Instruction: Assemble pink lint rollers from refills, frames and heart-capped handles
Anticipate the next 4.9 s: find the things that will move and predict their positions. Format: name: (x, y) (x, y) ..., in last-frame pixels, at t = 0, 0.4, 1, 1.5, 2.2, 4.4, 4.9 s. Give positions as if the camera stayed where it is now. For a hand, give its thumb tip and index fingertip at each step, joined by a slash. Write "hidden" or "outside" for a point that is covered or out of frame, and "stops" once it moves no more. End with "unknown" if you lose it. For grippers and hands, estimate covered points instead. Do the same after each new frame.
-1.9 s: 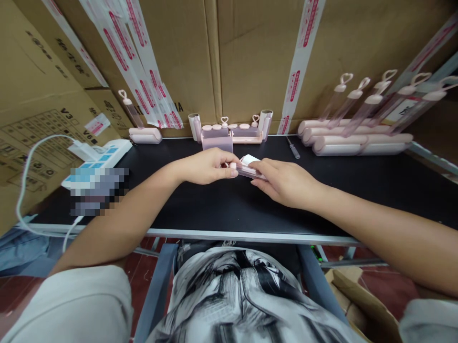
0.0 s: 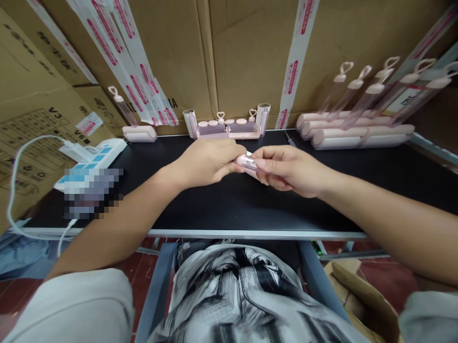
translucent handle with heart cap: (248, 164) (258, 168) (236, 157) (238, 138) (238, 144) (224, 133) (228, 145)
pink roller head with white roll: (252, 170) (256, 165) (260, 161) (283, 129) (280, 138) (259, 117) (257, 138)
translucent purple roller cover: (213, 137) (213, 137) (213, 137) (213, 137) hidden (277, 144) (280, 130)
left hand: (242, 168)/(242, 163) (248, 174)/(245, 163) (228, 163)/(224, 157) (229, 141)/(209, 154) (230, 149)/(219, 154) (224, 144)/(219, 140) (227, 155)/(222, 152)
right hand: (251, 165)/(252, 171) (255, 149)/(252, 169) (253, 166)/(255, 158) (281, 135)/(274, 131) (271, 145)/(269, 137) (273, 119)/(270, 120) (278, 130)/(282, 117)

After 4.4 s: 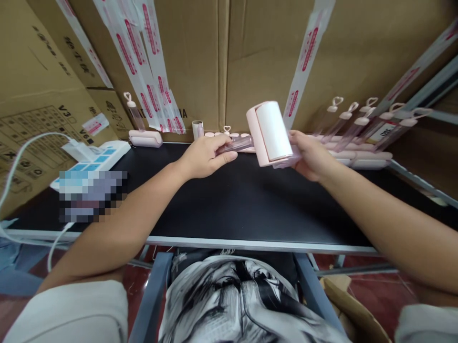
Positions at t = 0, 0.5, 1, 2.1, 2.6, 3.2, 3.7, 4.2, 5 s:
translucent handle with heart cap: (236, 145) (244, 156) (244, 160) (247, 152) (255, 140) (258, 141) (246, 142) (177, 118) (168, 113)
pink roller head with white roll: (270, 133) (277, 152) (279, 158) (288, 160) (280, 172) (264, 182) (256, 176) (190, 147) (180, 138)
translucent purple roller cover: (288, 159) (290, 147) (284, 153) (280, 161) (274, 180) (257, 192) (245, 183) (183, 152) (176, 144)
left hand: (237, 155)/(230, 151) (237, 165)/(230, 162) (237, 168)/(230, 166) (243, 156)/(234, 139) (262, 156)/(250, 156) (251, 167)/(244, 168) (240, 164)/(233, 164) (181, 142)/(174, 141) (176, 131)/(164, 130)
right hand: (281, 137)/(277, 137) (285, 146)/(288, 136) (279, 152)/(281, 139) (275, 148)/(263, 154) (267, 158)/(250, 167) (256, 170)/(255, 178) (260, 177)/(254, 173) (257, 181)/(252, 176) (257, 184)/(250, 178)

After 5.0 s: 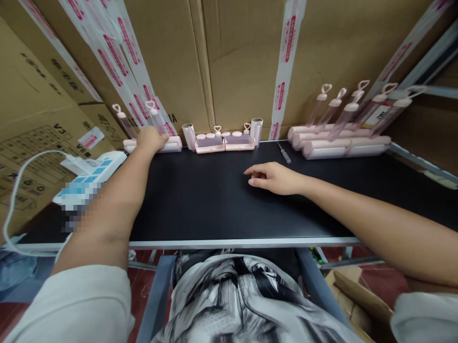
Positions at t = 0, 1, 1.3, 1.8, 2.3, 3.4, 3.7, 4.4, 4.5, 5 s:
pink heart cap: (217, 130) (220, 128) (231, 124) (263, 156) (259, 161) (261, 162) (255, 169) (252, 173) (253, 170) (256, 176)
translucent purple handle tube: (191, 137) (191, 137) (191, 137) (191, 137) (193, 136) (241, 162) (240, 171) (237, 177) (238, 173) (242, 178)
left hand: (168, 137)/(157, 137) (218, 128)/(216, 127) (225, 125)/(224, 128) (222, 138)/(221, 130) (190, 135)/(189, 128) (233, 166)/(229, 162) (242, 176)/(230, 183) (244, 175)/(233, 189) (244, 172)/(234, 186) (249, 179)/(235, 192)
right hand: (249, 182)/(243, 177) (248, 184)/(242, 178) (247, 165)/(244, 163) (255, 147)/(259, 156) (250, 158)/(253, 161) (252, 165)/(249, 161) (253, 172)/(244, 165) (254, 176)/(242, 172) (254, 173)/(243, 166) (255, 178)/(245, 174)

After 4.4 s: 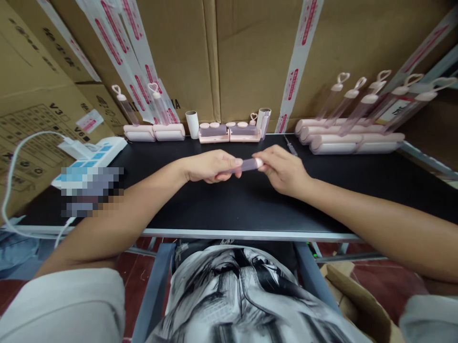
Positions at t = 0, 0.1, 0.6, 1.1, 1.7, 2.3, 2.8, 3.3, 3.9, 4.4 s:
translucent purple handle tube: (245, 166) (245, 162) (250, 168) (256, 172) (243, 169) (234, 167) (234, 163) stops
white refill roll: (192, 125) (192, 125) (192, 125) (192, 125) (192, 125) (192, 125) (192, 125) (192, 123) (280, 117) (270, 125)
left hand: (250, 165)/(236, 180) (251, 161)/(239, 177) (256, 169)/(239, 183) (256, 174)/(241, 186) (244, 174)/(234, 171) (237, 172)/(232, 166) (208, 132)/(207, 127) (187, 118)/(187, 116) (253, 107)/(247, 107) (211, 130)/(204, 125)
right hand: (260, 168)/(248, 162) (260, 165)/(249, 157) (261, 169)/(250, 165) (262, 174)/(249, 167) (251, 162)/(257, 175) (251, 166)/(250, 160) (252, 166)/(250, 156) (255, 162)/(252, 151) (272, 139)/(272, 123) (265, 146)/(267, 133)

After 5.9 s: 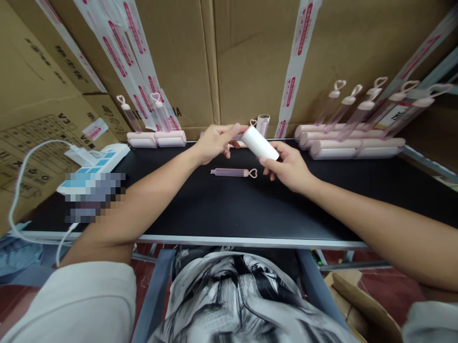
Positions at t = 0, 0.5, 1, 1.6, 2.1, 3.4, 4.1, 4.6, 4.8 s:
white refill roll: (260, 146) (269, 145) (275, 152) (256, 176) (252, 181) (251, 180) (255, 166) (250, 174) (252, 174)
round pink end plug: (243, 130) (250, 156) hidden hidden hidden hidden hidden hidden hidden
round pink end plug: (223, 128) (216, 129) (221, 129) (261, 157) (255, 168) (254, 167) (260, 148) (254, 152) (256, 154)
pink U-shaped roller frame: (214, 146) (214, 146) (214, 146) (214, 146) (214, 146) (215, 138) (231, 181) stops
left hand: (246, 123)/(247, 130) (218, 132)/(215, 131) (227, 133)/(221, 130) (263, 166)/(260, 160) (250, 185)/(261, 169) (208, 145)/(205, 136) (251, 153)/(237, 155) (253, 154)/(242, 155) (251, 155)/(241, 154)
right hand: (256, 161)/(260, 149) (266, 147)/(278, 142) (264, 151)/(271, 143) (250, 181)/(251, 165) (248, 186)/(246, 164) (268, 157)/(261, 146) (252, 162)/(255, 152) (249, 181)/(250, 153) (247, 187)/(249, 151)

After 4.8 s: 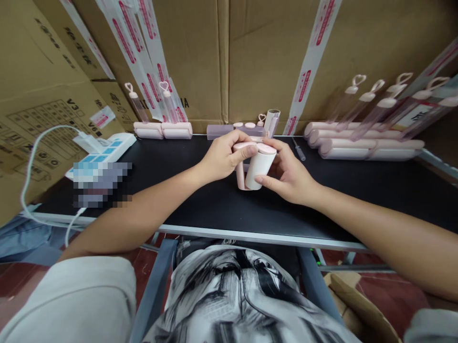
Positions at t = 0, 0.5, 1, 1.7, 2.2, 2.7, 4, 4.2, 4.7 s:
white refill roll: (260, 169) (254, 174) (251, 161) (244, 174) (246, 171) (245, 170) (267, 179) (258, 167) (248, 160)
round pink end plug: (266, 149) (263, 171) (282, 275) hidden hidden hidden (248, 168) (248, 161) (248, 142)
pink U-shaped roller frame: (240, 172) (239, 178) (234, 173) (233, 182) (232, 182) (231, 178) (230, 183) (231, 178) (219, 159)
left hand: (262, 149)/(250, 148) (258, 171)/(269, 150) (250, 153)/(256, 145) (240, 160)/(249, 155) (236, 162)/(247, 158) (234, 157)/(245, 152) (238, 170)/(239, 163) (241, 160)/(241, 161) (219, 132)/(223, 132)
right hand: (255, 182)/(259, 145) (253, 183)/(252, 152) (255, 171)/(256, 142) (251, 169)/(245, 163) (302, 286)/(276, 276) (300, 298)/(288, 297) (252, 176)/(242, 169) (249, 161)/(243, 154) (244, 162)/(242, 144)

